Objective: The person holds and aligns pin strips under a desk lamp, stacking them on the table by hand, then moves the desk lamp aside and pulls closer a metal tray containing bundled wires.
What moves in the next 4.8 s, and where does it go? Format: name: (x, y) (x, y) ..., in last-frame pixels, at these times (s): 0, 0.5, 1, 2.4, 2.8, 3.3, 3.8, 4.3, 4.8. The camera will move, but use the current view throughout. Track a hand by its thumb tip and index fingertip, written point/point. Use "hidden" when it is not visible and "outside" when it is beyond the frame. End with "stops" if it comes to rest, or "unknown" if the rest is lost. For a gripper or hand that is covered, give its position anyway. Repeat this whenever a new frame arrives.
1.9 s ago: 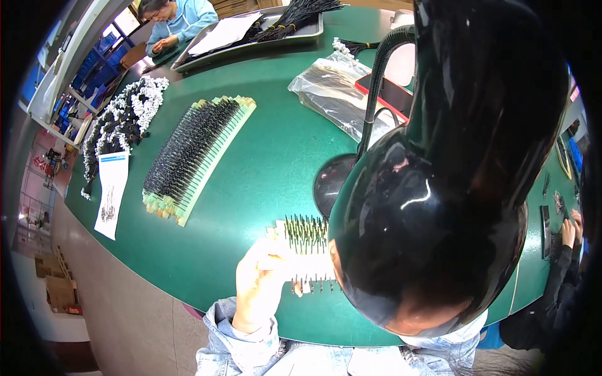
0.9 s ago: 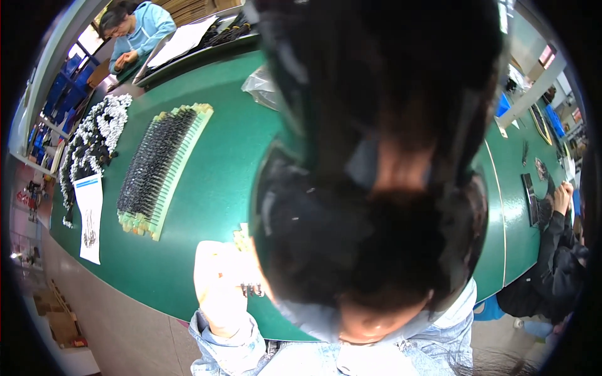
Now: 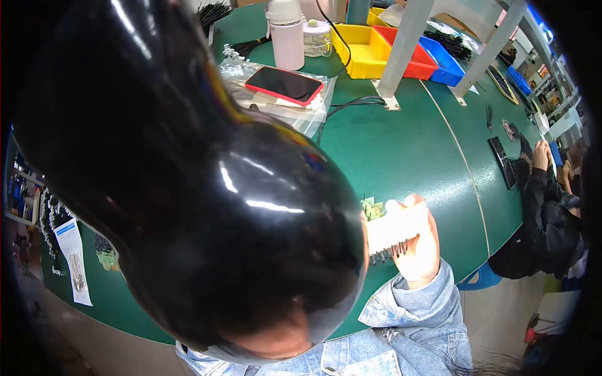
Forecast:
green strip with black pins: (386, 230) (372, 229) (260, 295) (139, 208) stops
green strip with black pins: hidden hidden (228, 272) (233, 265) (244, 275) (222, 277) (182, 275) (370, 242) (372, 242)
left hand: (183, 290)/(164, 265) (226, 310)/(199, 274) (241, 307)/(243, 295) (212, 279)/(203, 267) (213, 281)/(207, 270) (193, 278)/(196, 279) (168, 274)/(175, 279) (148, 296)/(143, 271) (151, 285)/(150, 270)
right hand: (425, 210)/(402, 200) (417, 198)/(395, 196) (392, 202)/(374, 204) (364, 236)/(371, 215) (371, 239)/(377, 227) (401, 216)/(408, 194) (377, 231)/(374, 209) (373, 261)/(368, 241) (378, 258)/(368, 228)

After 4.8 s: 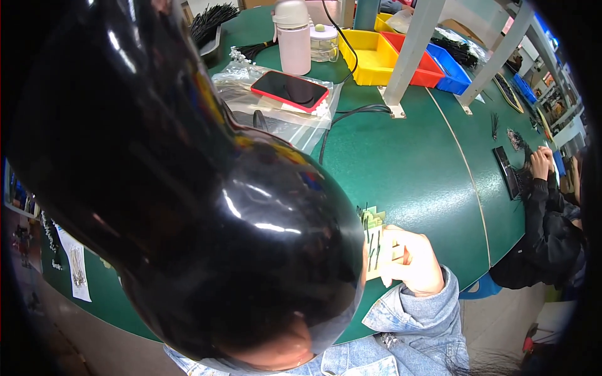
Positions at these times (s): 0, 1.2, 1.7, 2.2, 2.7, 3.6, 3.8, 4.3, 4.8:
green strip with black pins: (374, 252) (374, 258) (383, 253) (215, 285) (236, 285) (200, 286) (179, 283) (403, 250) (209, 276)
left hand: (152, 285)/(152, 271) (169, 291)/(170, 275) (152, 285)/(154, 267) (192, 287)/(196, 291) (198, 297)/(198, 285) (192, 288)/(183, 271) (187, 282)/(180, 266) (182, 275)/(176, 256) (235, 288)/(226, 263)
right hand: (379, 268)/(371, 238) (383, 270)/(371, 238) (384, 261)/(372, 237) (400, 224)/(397, 207) (430, 217)/(416, 200) (430, 208)/(417, 200) (426, 213)/(415, 208) (428, 231)/(419, 225) (409, 220)/(404, 225)

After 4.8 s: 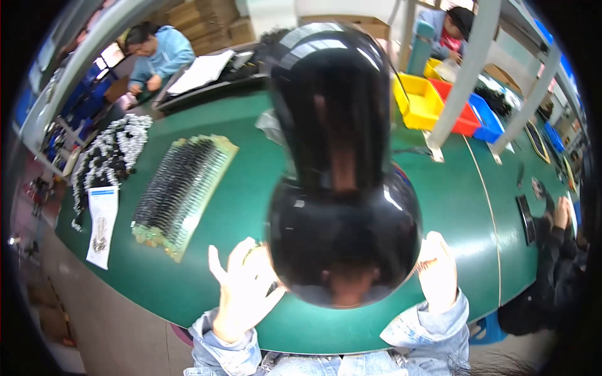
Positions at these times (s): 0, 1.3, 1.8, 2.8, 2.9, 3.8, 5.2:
green strip with black pins: (268, 263) (205, 202) stops
green strip with black pins: hidden (285, 265) (264, 264) (414, 259) (408, 268) (393, 268) (241, 279)
left hand: (276, 284)/(276, 259) (213, 246)/(204, 229) (258, 275)/(253, 257) (225, 260)/(228, 249) (222, 260)/(227, 251) (191, 261)/(204, 242) (210, 269)/(217, 267)
right hand: (435, 245)/(431, 249) (399, 267)/(407, 239) (399, 272)/(407, 253) (409, 265)/(409, 253) (417, 260)/(413, 251) (403, 283)/(408, 248) (421, 254)/(411, 249)

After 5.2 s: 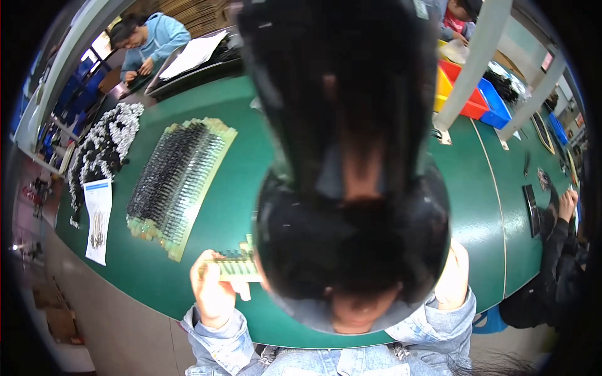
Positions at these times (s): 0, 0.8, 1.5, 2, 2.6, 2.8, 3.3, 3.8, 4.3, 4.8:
green strip with black pins: (240, 269) (293, 264) (254, 258) (434, 251) (275, 268) (322, 280) (209, 183) (194, 168) (189, 177) (189, 177)
left hand: (206, 260)/(213, 257) (247, 267)/(244, 256) (237, 260)/(227, 230) (221, 250)/(224, 222) (306, 299)/(295, 274) (292, 297)/(295, 288) (193, 243)/(196, 244) (184, 211)/(174, 203) (221, 235)/(208, 211) (253, 261)/(250, 242)
right hand: (436, 243)/(425, 237) (450, 219)/(440, 212) (451, 225)/(442, 215) (458, 243)/(443, 233) (455, 235)/(445, 228) (449, 236)/(439, 229) (436, 244)/(423, 235) (416, 251)/(425, 232) (408, 253)/(418, 223) (408, 254)/(416, 232)

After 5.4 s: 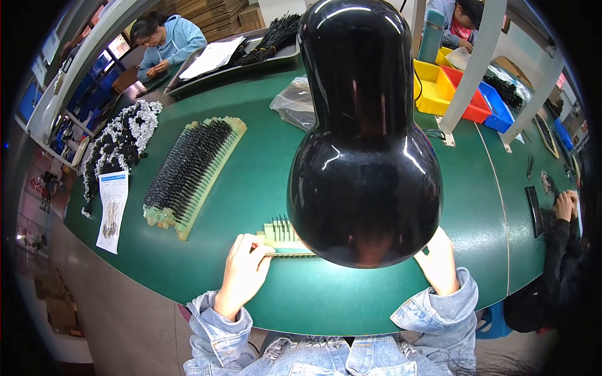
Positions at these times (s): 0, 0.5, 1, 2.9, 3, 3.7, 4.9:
green strip with black pins: (296, 253) (287, 248) (263, 226) (308, 239) (309, 242) (213, 167) (209, 181)
green strip with black pins: hidden hidden hidden hidden hidden (289, 239) (274, 237)
left hand: (265, 255)/(265, 243) (272, 246)/(271, 247) (241, 238)/(245, 242) (302, 248)/(301, 231) (305, 250)/(308, 235) (197, 214)/(196, 216) (257, 233)/(262, 240)
right hand: (415, 247)/(417, 236) (448, 226)/(452, 211) (437, 237)/(431, 232) (451, 221)/(445, 217) (451, 220)/(445, 216) (417, 240)/(425, 215) (419, 242)/(423, 227)

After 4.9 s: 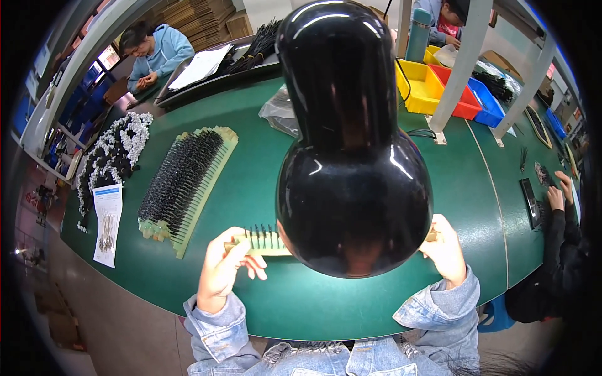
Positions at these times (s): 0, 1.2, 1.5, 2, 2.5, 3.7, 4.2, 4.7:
green strip with black pins: (268, 245) (421, 250) (426, 249) (273, 263) (304, 265) (433, 238) (413, 246) (418, 249)
left hand: (251, 243)/(256, 249) (211, 243)/(212, 236) (213, 245)/(214, 241) (232, 249)/(234, 253) (255, 260)/(259, 260) (239, 251)/(239, 228) (221, 243)/(241, 211) (225, 253)/(232, 234)
right hand: (415, 243)/(418, 227) (426, 250)/(421, 229) (426, 245)/(421, 227) (442, 233)/(434, 221) (431, 232)/(431, 217) (448, 226)/(439, 223) (458, 231)/(436, 234) (457, 236)/(431, 229)

